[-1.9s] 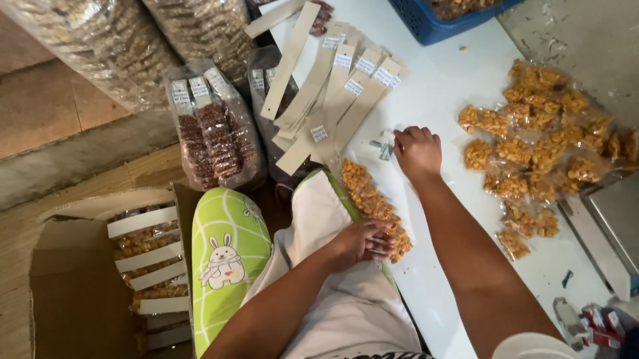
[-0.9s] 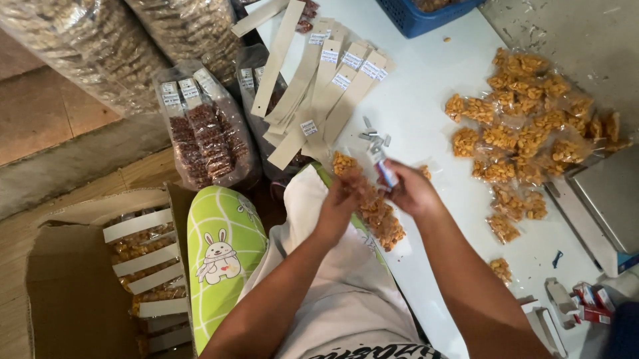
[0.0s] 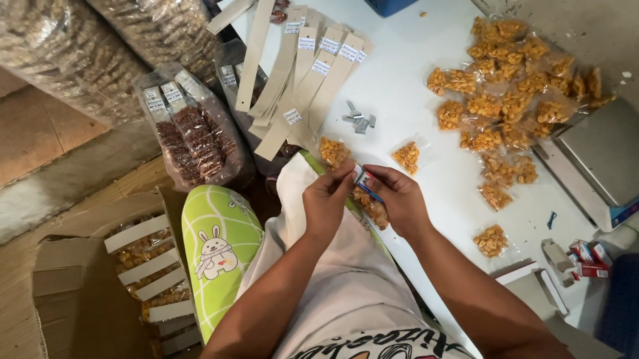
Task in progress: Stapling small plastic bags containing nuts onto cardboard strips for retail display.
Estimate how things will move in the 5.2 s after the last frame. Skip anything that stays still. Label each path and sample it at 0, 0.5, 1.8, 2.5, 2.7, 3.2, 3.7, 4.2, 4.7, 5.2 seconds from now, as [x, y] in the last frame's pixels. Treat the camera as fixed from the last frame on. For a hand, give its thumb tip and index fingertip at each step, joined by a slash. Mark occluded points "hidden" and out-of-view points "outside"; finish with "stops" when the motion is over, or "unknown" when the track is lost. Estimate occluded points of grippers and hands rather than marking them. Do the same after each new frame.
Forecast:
small red and white staple box: [363, 181] [371, 183] [547, 304] [559, 309] stops
green stapler: hidden [490, 274] [490, 274] [470, 247] [441, 229] [383, 212] [410, 211] [383, 215] [401, 202] [480, 170]
left hand: [354, 173]/[350, 165] [359, 183]/[361, 173] [303, 148]/[293, 156] [351, 175]/[349, 160] [440, 248]/[435, 227] [375, 207]/[383, 220] [384, 211]/[393, 211] [377, 208]/[384, 206] [404, 213]/[392, 182] [390, 223]/[386, 188]
right hand: [366, 181]/[367, 166] [374, 189]/[371, 168] [558, 293]/[568, 280] [466, 270]/[481, 257] [426, 238]/[440, 231] [474, 228]/[477, 222] [435, 197]/[431, 192] [401, 230]/[396, 206] [405, 212]/[397, 199] [501, 142]/[483, 152]

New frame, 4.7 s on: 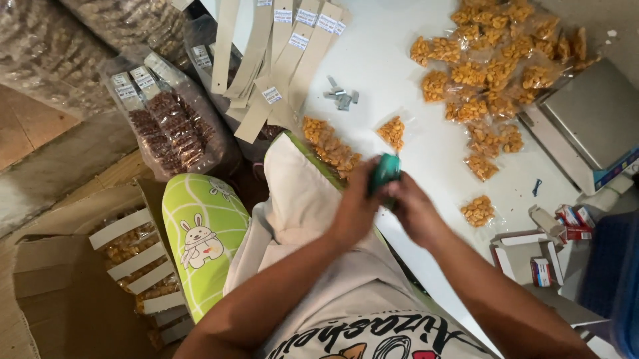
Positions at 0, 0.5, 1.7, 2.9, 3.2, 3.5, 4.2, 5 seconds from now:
green stapler: [384, 177] [464, 139] [441, 162] [374, 124] [381, 116] [393, 107] [379, 185] [359, 234]
labelled cardboard strip with nut bags: [321, 139] [321, 139] [330, 147] [340, 169] [349, 166] [356, 165] [330, 150] [314, 147]
small clear bag of nuts: [391, 132] [391, 132] [391, 132] [341, 157] [354, 156] [362, 158] [329, 126] [314, 125]
left hand: [388, 188]/[375, 157] [375, 199]/[370, 164] [300, 125]/[296, 124] [339, 135]/[338, 128] [344, 131]/[350, 127] [344, 141]/[346, 118] [304, 111]/[306, 111] [301, 108]/[286, 111]
right hand: [390, 187]/[382, 175] [484, 110]/[466, 122] [438, 153]/[441, 149] [354, 140]/[357, 135] [357, 129]/[365, 126] [398, 69]/[386, 87] [362, 182]/[365, 189] [371, 239]/[339, 219]

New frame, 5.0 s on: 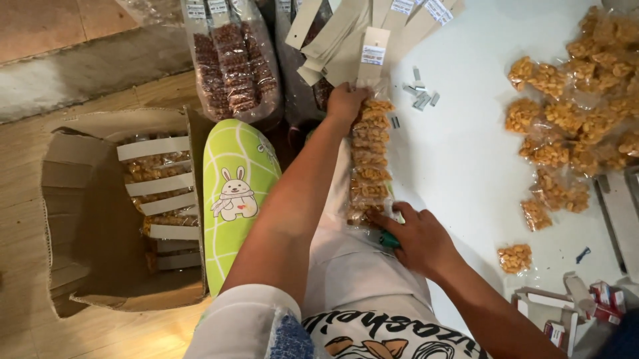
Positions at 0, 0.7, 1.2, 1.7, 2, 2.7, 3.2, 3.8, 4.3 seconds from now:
green stapler: [389, 238] [380, 203] [376, 181] [518, 127] [508, 120] [464, 105] [440, 107] [487, 136] hidden
labelled cardboard strip with nut bags: [370, 135] [370, 140] [370, 146] [368, 167] [375, 163] [388, 162] [389, 181] [345, 205] [121, 235]
small clear bag of nuts: [375, 112] [377, 115] [378, 121] [374, 146] [382, 147] hidden hidden hidden hidden
small clear bag of nuts: [521, 115] [521, 115] [521, 115] [516, 114] [486, 118] [411, 139] [378, 180] [317, 257] hidden
left hand: [374, 90]/[354, 87] [376, 88]/[358, 87] [379, 93]/[364, 91] [378, 117]/[371, 126] [386, 121]/[379, 110] [396, 118]/[402, 108] [412, 135]/[425, 99] [335, 194]/[328, 187] [156, 231]/[148, 218]
right hand: [400, 247]/[375, 217] [378, 217]/[369, 194] [377, 196]/[369, 171] [505, 140]/[531, 121] [489, 135]/[500, 120] [460, 88]/[449, 92] [486, 80]/[447, 90] [440, 91]/[434, 107] [396, 118]/[390, 125]

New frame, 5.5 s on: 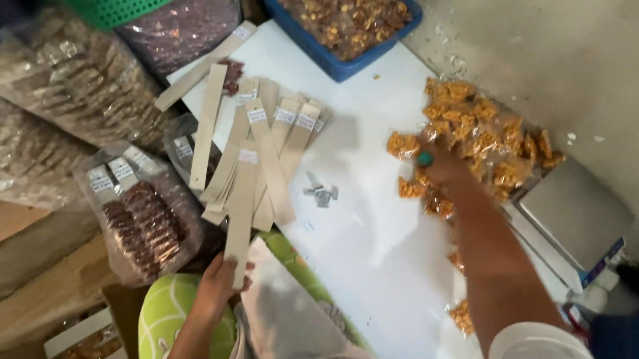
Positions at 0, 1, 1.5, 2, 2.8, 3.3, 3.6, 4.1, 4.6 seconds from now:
green stapler: [425, 159] [402, 233] [412, 221] [363, 284] [352, 267] [336, 252] [358, 240] [419, 267] [354, 266]
long labelled cardboard strip: [242, 214] [245, 179] [224, 180] [308, 193] [291, 191] [303, 183] [383, 186] [291, 214] [305, 205]
small clear bag of nuts: hidden hidden [395, 234] [323, 305] [322, 308] [324, 299] [325, 293] [311, 307] hidden
small clear bag of nuts: hidden hidden hidden hidden hidden [401, 299] [401, 299] [396, 306] [312, 319]
left hand: [233, 260]/[243, 257] [271, 278]/[277, 268] [261, 284]/[263, 273] [311, 275]/[314, 268] [310, 287]/[314, 271] [309, 288]/[305, 266] [321, 288]/[321, 270] [311, 291]/[301, 260] [304, 282]/[308, 287]
right hand: [428, 171]/[420, 132] [393, 249]/[405, 229] [399, 235]/[400, 226] [341, 298]/[343, 291] [328, 286]/[338, 274] [337, 224]/[330, 229] [353, 224]/[355, 225] [407, 284]/[401, 272] [331, 278]/[335, 275]

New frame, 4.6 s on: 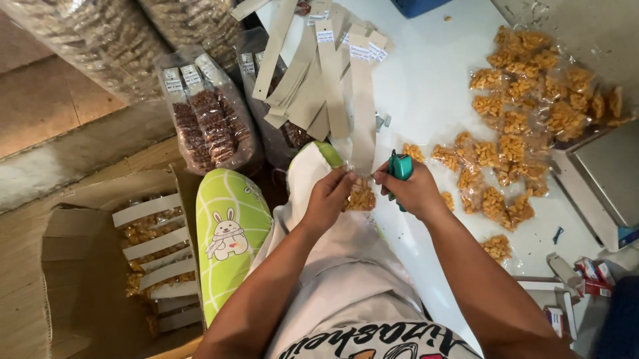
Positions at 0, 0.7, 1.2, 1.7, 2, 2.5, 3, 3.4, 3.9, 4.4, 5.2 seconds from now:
green stapler: [399, 170] [391, 162] [451, 184] [396, 174] [403, 169] [394, 150] [423, 154] [449, 163] [399, 160] [412, 149] [456, 149]
long labelled cardboard strip: [362, 110] [455, 97] [344, 125] [366, 110] [374, 91] [400, 80] [376, 113] [340, 121] [374, 111] [371, 94] [348, 158]
small clear bag of nuts: [359, 195] [352, 203] [346, 208] hidden hidden hidden hidden hidden hidden hidden hidden
small clear bag of nuts: [445, 200] [445, 200] [432, 212] [361, 198] [370, 194] [373, 184] [363, 210] [349, 200] hidden hidden hidden
small clear bag of nuts: [444, 157] [444, 157] [444, 157] [444, 157] [444, 157] [444, 157] [444, 157] [417, 178] [371, 190] [366, 183] [354, 198]
left hand: [353, 172]/[355, 180] [370, 184]/[375, 158] [346, 183]/[346, 173] [341, 167]/[359, 171] [356, 176]/[362, 171] [358, 176]/[361, 150] [346, 189]/[349, 185] [342, 179]/[338, 165] [368, 183]/[363, 165] [351, 176]/[351, 158] [339, 184]/[340, 177]
right hand: [376, 177]/[379, 177] [419, 133]/[393, 145] [434, 197]/[443, 199] [373, 180]/[378, 179] [376, 169]/[384, 170] [409, 111]/[390, 130] [405, 161]/[422, 156] [429, 176]/[432, 169] [369, 171]/[379, 164] [412, 118]/[403, 132] [436, 152]/[448, 156]

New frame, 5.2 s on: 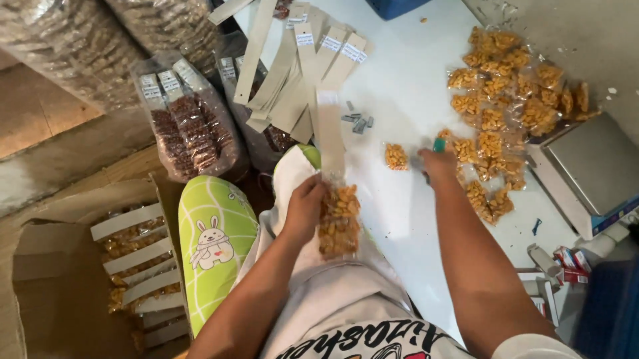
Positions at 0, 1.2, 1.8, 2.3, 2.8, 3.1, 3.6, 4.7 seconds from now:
green stapler: [438, 147] [378, 162] [374, 150] [430, 128] [421, 164] [370, 151] [367, 142] [386, 160]
long labelled cardboard strip: [332, 160] [347, 133] [367, 127] [345, 138] [324, 147] [337, 138] [358, 129] [345, 149]
small clear bag of nuts: [396, 157] [345, 197] [350, 189] [355, 193] [333, 186] hidden hidden hidden
small clear bag of nuts: hidden hidden hidden hidden [380, 184] [339, 183] [351, 185] hidden
left hand: [325, 186]/[326, 179] [330, 171]/[338, 171] [337, 179]/[338, 152] [338, 177]/[342, 169] [324, 165]/[321, 168] [319, 156]/[331, 162] [338, 169]/[344, 155] [342, 160]/[335, 154]
right hand: [420, 151]/[431, 154] [356, 178]/[357, 168] [391, 114]/[373, 134] [408, 135]/[418, 139] [399, 173]/[400, 165] [348, 161]/[354, 159] [381, 98]/[363, 118] [365, 174]/[366, 169]

